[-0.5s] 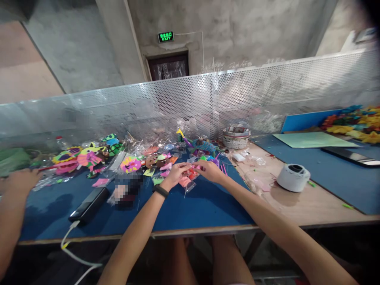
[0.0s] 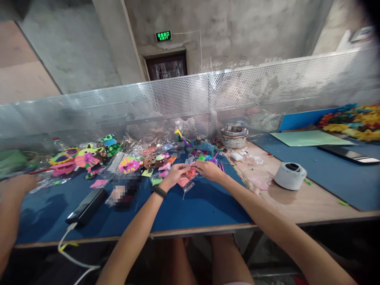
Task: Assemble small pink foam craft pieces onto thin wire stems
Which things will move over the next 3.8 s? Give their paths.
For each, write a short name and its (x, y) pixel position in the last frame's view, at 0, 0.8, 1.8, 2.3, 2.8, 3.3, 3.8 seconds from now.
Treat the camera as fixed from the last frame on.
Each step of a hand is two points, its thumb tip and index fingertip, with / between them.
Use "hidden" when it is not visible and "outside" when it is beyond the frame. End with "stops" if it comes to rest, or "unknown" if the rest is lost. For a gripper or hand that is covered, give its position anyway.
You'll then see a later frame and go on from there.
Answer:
right hand: (194, 169)/(191, 169) (194, 166)/(196, 174) (194, 168)/(189, 166) (193, 169)/(193, 171) (191, 169)/(194, 177) stops

